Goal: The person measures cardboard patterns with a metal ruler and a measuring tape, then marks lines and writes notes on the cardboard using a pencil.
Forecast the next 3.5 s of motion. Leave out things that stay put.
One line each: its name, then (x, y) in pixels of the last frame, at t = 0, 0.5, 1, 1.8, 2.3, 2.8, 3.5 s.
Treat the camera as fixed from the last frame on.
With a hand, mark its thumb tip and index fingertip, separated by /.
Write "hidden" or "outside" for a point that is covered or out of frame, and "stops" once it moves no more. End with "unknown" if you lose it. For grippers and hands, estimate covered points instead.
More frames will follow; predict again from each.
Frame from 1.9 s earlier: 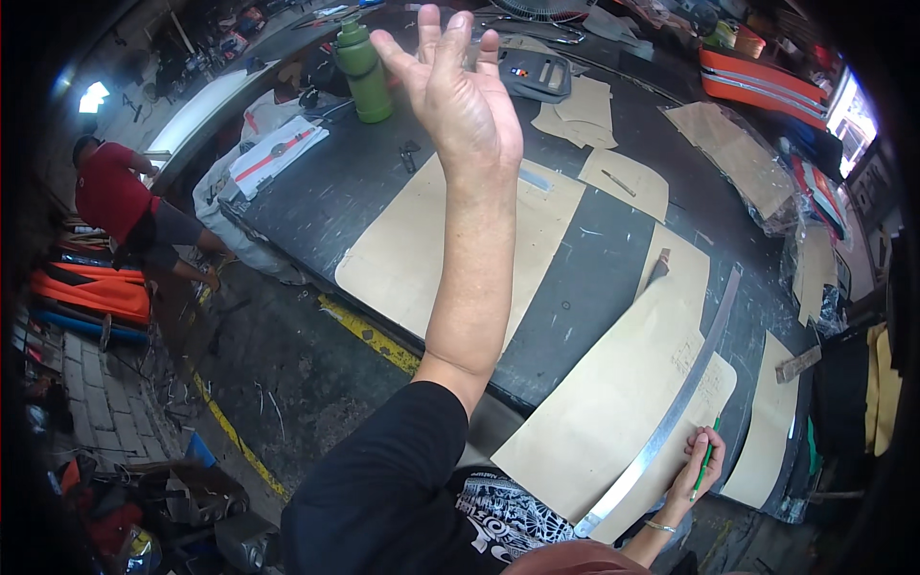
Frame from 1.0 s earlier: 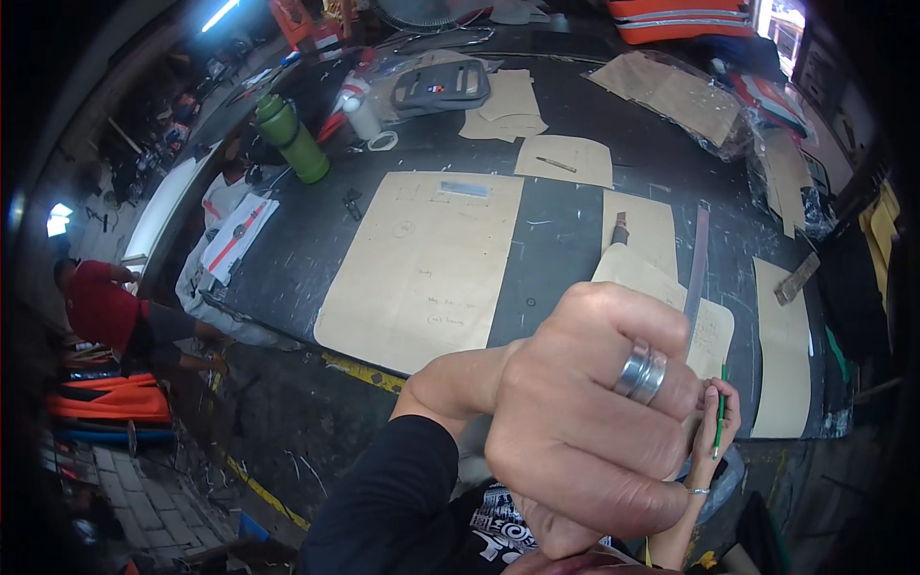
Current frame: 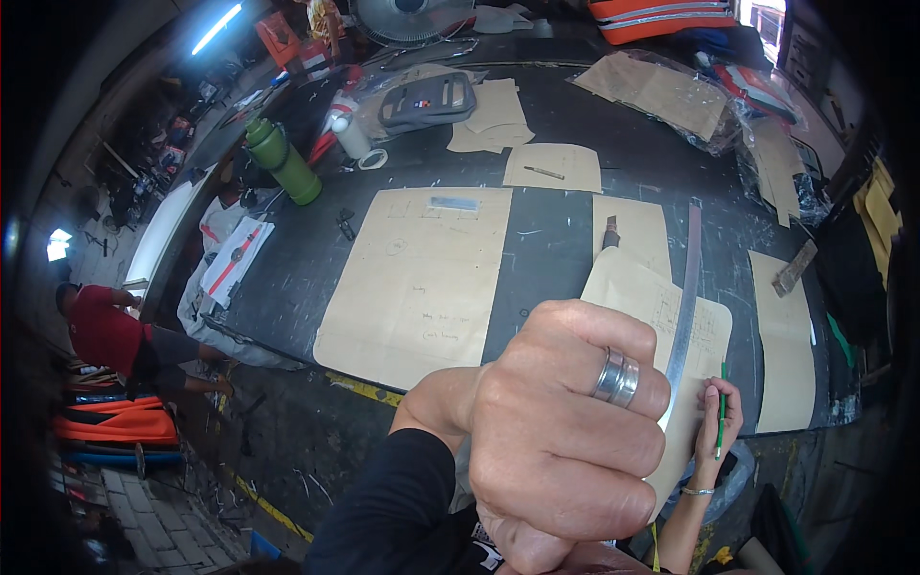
left hand: (630, 487)/(574, 475) (613, 491)/(549, 475) (643, 529)/(538, 490) (648, 529)/(572, 475) (637, 541)/(619, 496) (696, 426)/(679, 418) (786, 400)/(768, 393)

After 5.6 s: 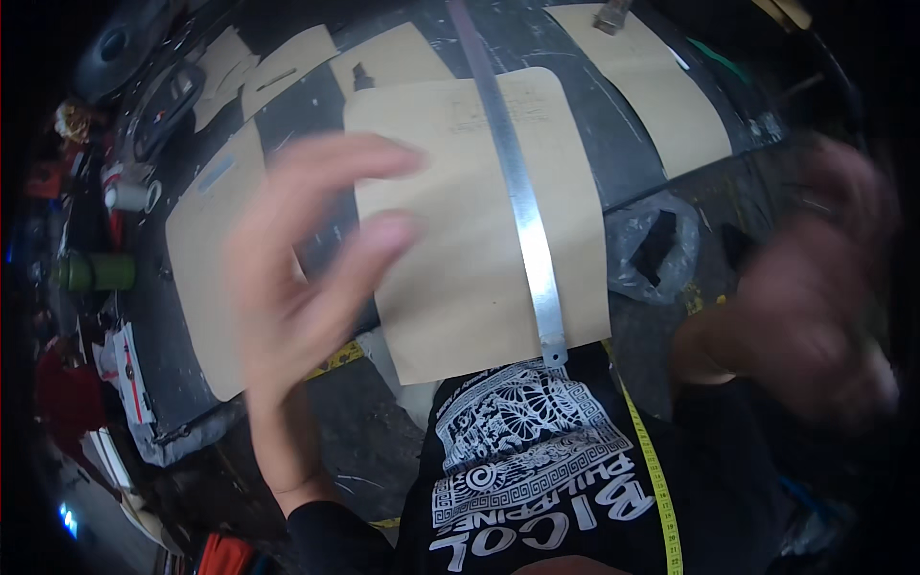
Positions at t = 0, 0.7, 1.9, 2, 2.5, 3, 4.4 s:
green pencil: hidden (551, 283) (610, 161) (613, 158) (598, 160) (569, 175) (576, 204)
long metal ruler: (515, 170) (503, 150) (505, 168) (505, 168) (504, 170) (507, 171) (511, 174)
cardboard pattern with rounded corners and pencil sketch: (474, 223) (485, 228) (489, 195) stops
left hand: (354, 251)/(356, 166) (482, 211)/(465, 157) (511, 217)/(487, 117) unknown

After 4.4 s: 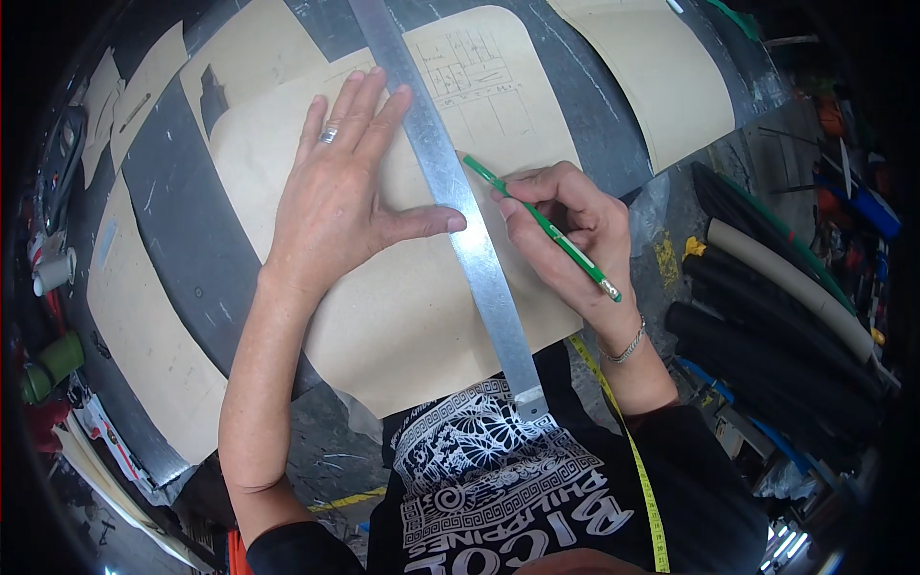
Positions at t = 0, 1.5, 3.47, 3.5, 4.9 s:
green pencil: (538, 218) (495, 273) (513, 223) (513, 223) (609, 275)
long metal ruler: (444, 172) (424, 176) (427, 173) (428, 173) (460, 84)
cardboard pattern with rounded corners and pencil sketch: (413, 194) (398, 200) (394, 198) (394, 198) (434, 221)
left hand: (450, 226)/(407, 92) (427, 229)/(394, 98) (437, 231)/(388, 102) (436, 231)/(389, 101) (426, 93)/(377, 37)
right hand: (518, 216)/(513, 197) (461, 304)/(460, 264) (497, 218)/(490, 196) (497, 217)/(491, 196) (595, 293)/(594, 240)

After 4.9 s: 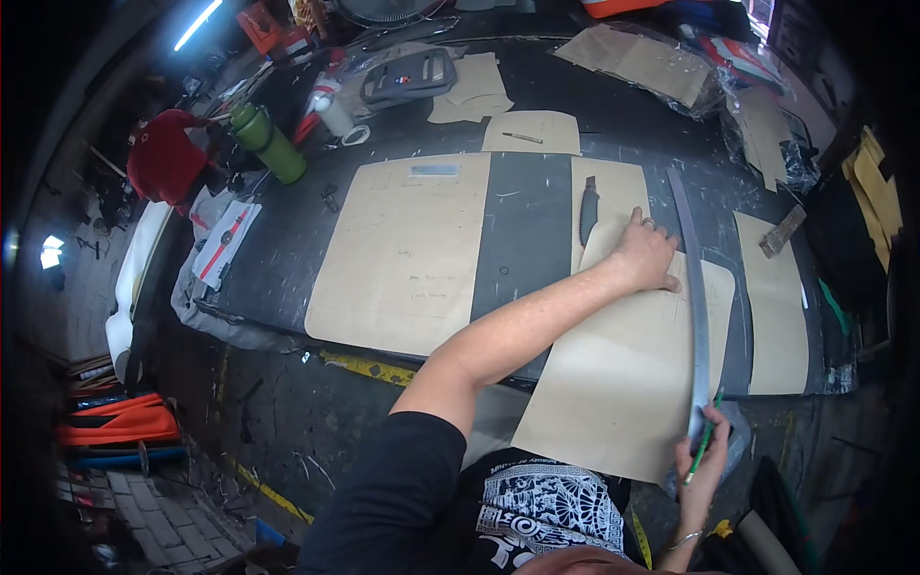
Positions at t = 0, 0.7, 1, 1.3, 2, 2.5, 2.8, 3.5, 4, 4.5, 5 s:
green pencil: (706, 437) (740, 438) (717, 389) (729, 367) (726, 335) (690, 357) (688, 363) (672, 374) (685, 381) (681, 381) (695, 370)
long metal ruler: (697, 295) (745, 328) (728, 356) stops
cardboard pattern with rounded corners and pencil sketch: (628, 359) (617, 247) (633, 287) (643, 295) (653, 299) (646, 306) (643, 312) (641, 321) stops
left hand: (677, 289)/(673, 241) (531, 161)/(532, 162) (589, 339)/(597, 339) (556, 302)/(527, 263) (581, 311)/(594, 282) stops
right hand: (692, 446)/(710, 411) (728, 435)/(751, 412) (696, 375)/(727, 353) (703, 372)/(725, 340) (716, 328)/(713, 297) (661, 333)/(662, 327) (653, 333)/(661, 330) (638, 344)/(644, 353) (650, 349)/(655, 357) (647, 350)/(652, 357) (663, 335)/(669, 343)

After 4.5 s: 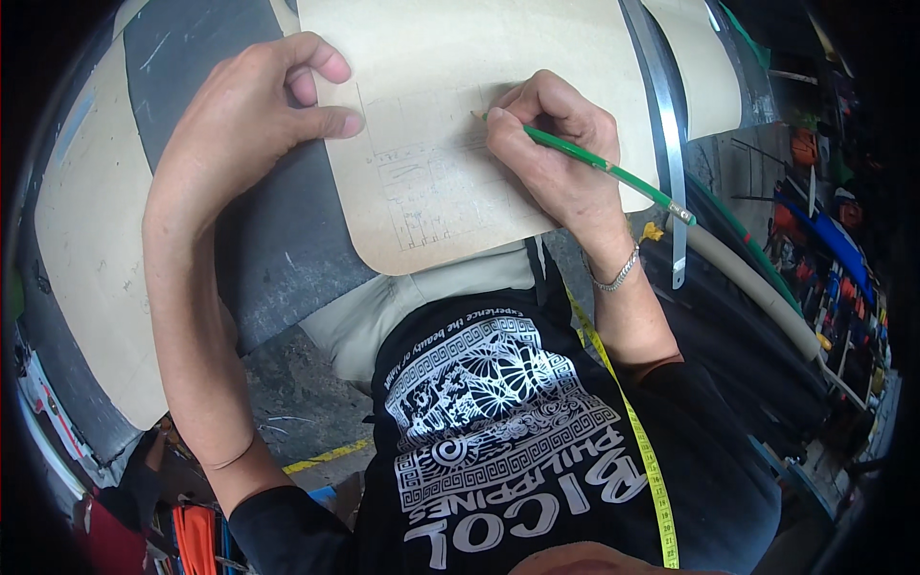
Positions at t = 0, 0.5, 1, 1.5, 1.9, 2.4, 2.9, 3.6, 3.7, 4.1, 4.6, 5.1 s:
green pencil: (588, 158) (616, 142) (662, 146) (593, 139) (595, 135) (575, 140) (577, 145) (577, 147) (576, 145) (581, 144) stops
left hand: (349, 124)/(334, 77) (348, 121)/(333, 74) (342, 120)/(329, 73) (346, 120)/(334, 73) (344, 119)/(331, 75) (341, 125)/(332, 80) (345, 123)/(332, 79) (340, 124)/(331, 80) (339, 125)/(330, 80) (353, 133)/(319, 97) stops
right hand: (502, 123)/(517, 133) (526, 96)/(544, 105) (575, 103)/(597, 86) (495, 113)/(510, 103) (495, 104)/(510, 98) (477, 118)/(495, 124) (477, 120)/(495, 128) (479, 120)/(496, 128) (479, 121)/(494, 127) (484, 120)/(498, 128) stops

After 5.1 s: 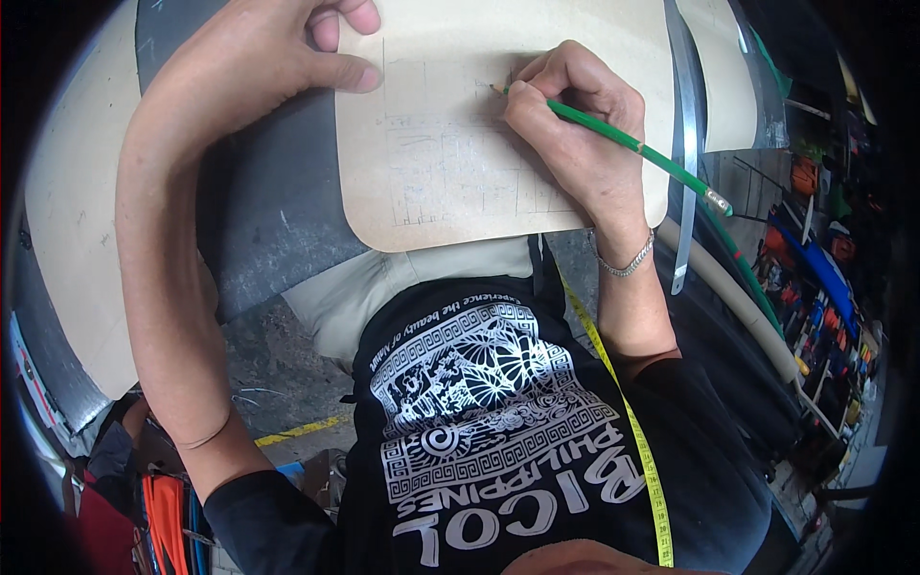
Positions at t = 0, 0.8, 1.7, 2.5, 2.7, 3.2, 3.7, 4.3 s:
green pencil: (615, 135) (621, 102) (576, 113) (591, 136) (586, 127) (584, 126) (591, 150) outside
cardboard pattern with rounded corners and pencil sketch: (496, 75) (545, 24) (547, 5) (574, 43) (540, 27) (545, 33) (557, 31) hidden
left hand: (371, 91)/(336, 48) (395, 74)/(391, 18) outside outside outside outside outside outside
right hand: (518, 97)/(531, 107) (573, 62)/(572, 62) (525, 53)/(519, 31) (535, 60)/(545, 42) (535, 59)/(545, 44) (561, 80)/(568, 67) (524, 28)/outside unknown

